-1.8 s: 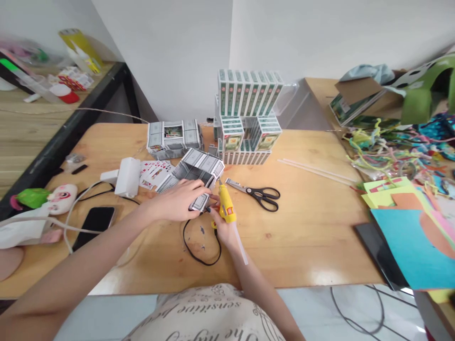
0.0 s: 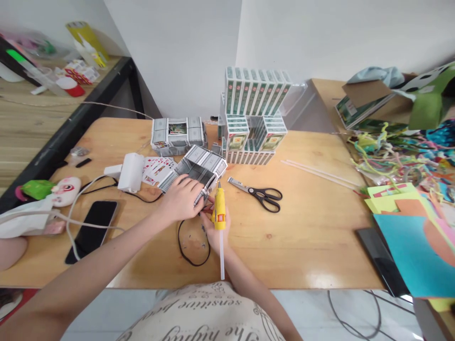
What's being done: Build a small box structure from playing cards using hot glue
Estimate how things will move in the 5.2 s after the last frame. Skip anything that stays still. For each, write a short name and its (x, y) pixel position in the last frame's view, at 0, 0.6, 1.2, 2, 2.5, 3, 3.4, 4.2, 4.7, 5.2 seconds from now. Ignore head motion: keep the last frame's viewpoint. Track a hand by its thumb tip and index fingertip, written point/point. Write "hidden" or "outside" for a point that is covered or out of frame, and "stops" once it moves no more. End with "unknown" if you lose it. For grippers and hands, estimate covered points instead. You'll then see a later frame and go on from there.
yellow hot glue gun: (220, 207) (219, 207) (219, 207) (216, 206) (217, 205) (236, 205) (230, 204) (204, 201) (202, 200) (204, 197)
left hand: (202, 198)/(204, 192) (192, 205)/(209, 185) (192, 205)/(199, 204) (195, 205)/(204, 192) (197, 201)/(197, 191) (194, 203)/(197, 193) (194, 204)/(195, 195) stops
right hand: (202, 213)/(209, 202) (201, 212)/(211, 199) (203, 211)/(210, 203) (200, 210)/(207, 203) (204, 211)/(207, 202) (225, 213)/(227, 209) (224, 216)/(229, 216) (204, 212)/(205, 217) (203, 212)/(201, 216) (203, 208)/(204, 211)

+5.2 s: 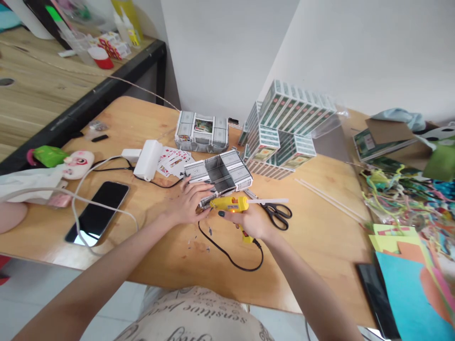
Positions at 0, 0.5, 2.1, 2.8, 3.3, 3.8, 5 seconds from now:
yellow hot glue gun: (232, 204) (235, 200) (246, 203) (282, 222) (283, 210) (280, 212) (280, 212)
left hand: (208, 209)/(213, 196) (207, 208)/(212, 196) (209, 204)/(212, 197) (211, 201)/(211, 195) (209, 201)/(210, 195) (208, 202)/(208, 195) (210, 201)/(186, 172)
right hand: (223, 213)/(223, 216) (228, 212)/(225, 209) (238, 210)/(237, 210) (272, 227)/(284, 228) (279, 214)/(288, 210) (218, 206)/(215, 204) (214, 204)/(215, 204)

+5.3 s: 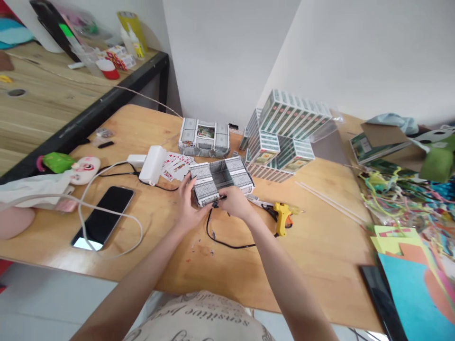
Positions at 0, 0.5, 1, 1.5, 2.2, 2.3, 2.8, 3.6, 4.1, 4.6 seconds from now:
left hand: (213, 204)/(196, 179) (211, 206)/(200, 182) (209, 206)/(203, 188) (209, 206)/(202, 187) (212, 209)/(192, 176) (212, 209)/(191, 175) (212, 211)/(190, 175) (211, 206)/(195, 177) (212, 207)/(189, 175) (212, 210)/(194, 176)

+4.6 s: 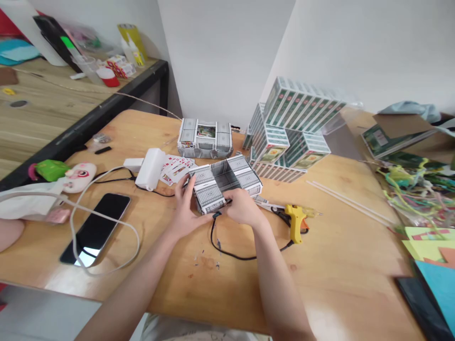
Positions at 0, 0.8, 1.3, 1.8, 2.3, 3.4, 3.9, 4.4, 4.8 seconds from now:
small folded card strip: (262, 201) (262, 201) (262, 201) (262, 201) (262, 201) (263, 206) (264, 209) (255, 208) (256, 200)
left hand: (216, 215)/(194, 176) (214, 211)/(199, 181) (212, 210)/(212, 196) (214, 210)/(212, 195) (215, 212)/(208, 187) (219, 219)/(186, 179) (200, 214)/(186, 178) (245, 209)/(246, 188) (245, 202)/(250, 193)
right hand: (227, 209)/(224, 212) (230, 208)/(220, 203) (234, 199)/(225, 201) (234, 200)/(224, 200) (283, 177)/(277, 172) (261, 207)/(269, 188) (275, 215)/(277, 201) (258, 206)/(261, 206) (264, 200)/(266, 203)

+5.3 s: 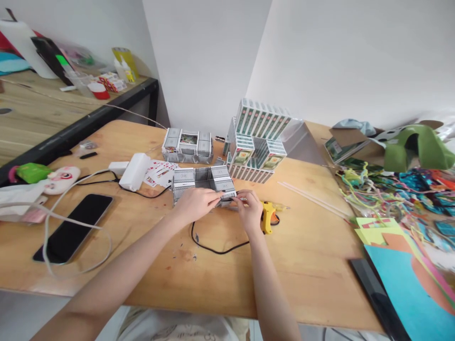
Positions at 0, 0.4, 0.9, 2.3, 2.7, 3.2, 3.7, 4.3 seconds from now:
left hand: (218, 199)/(224, 195) (218, 198)/(223, 194) (218, 202)/(222, 198) (219, 201)/(223, 197) (224, 201)/(220, 200) (214, 203)/(224, 196) (217, 186)/(234, 184) (228, 193)/(235, 192)
right hand: (236, 197)/(236, 200) (237, 202)/(230, 199) (232, 207)/(227, 194) (235, 198)/(233, 199) (237, 198)/(232, 198) (228, 203)/(232, 195) (222, 199)/(233, 193) (224, 200)/(233, 193)

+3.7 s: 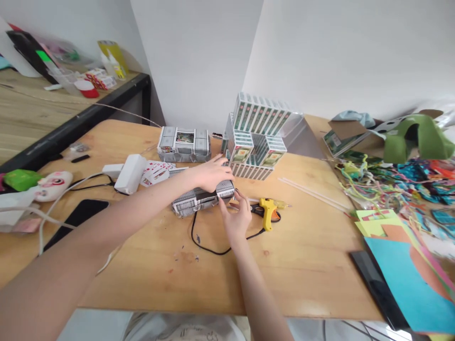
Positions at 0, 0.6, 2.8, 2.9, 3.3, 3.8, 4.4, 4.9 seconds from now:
yellow hot glue gun: (269, 209) (269, 209) (269, 209) (269, 209) (269, 209) (271, 205) (274, 211) (241, 209)
small folded card strip: (226, 193) (226, 194) (227, 196) (227, 196) (240, 199) stops
left hand: (217, 186)/(234, 183) (228, 192)/(235, 191) (233, 192)/(235, 194) (233, 192)/(235, 194) (231, 192)/(237, 195) (231, 191)/(236, 195) (232, 190)/(238, 192) (231, 190)/(236, 191)
right hand: (222, 199)/(233, 193) (224, 200)/(233, 193) (233, 199)/(231, 193) (231, 200)/(230, 193) (243, 206)/(247, 198) (267, 213)/(277, 206) (269, 216)/(263, 215) (238, 214)/(236, 223)

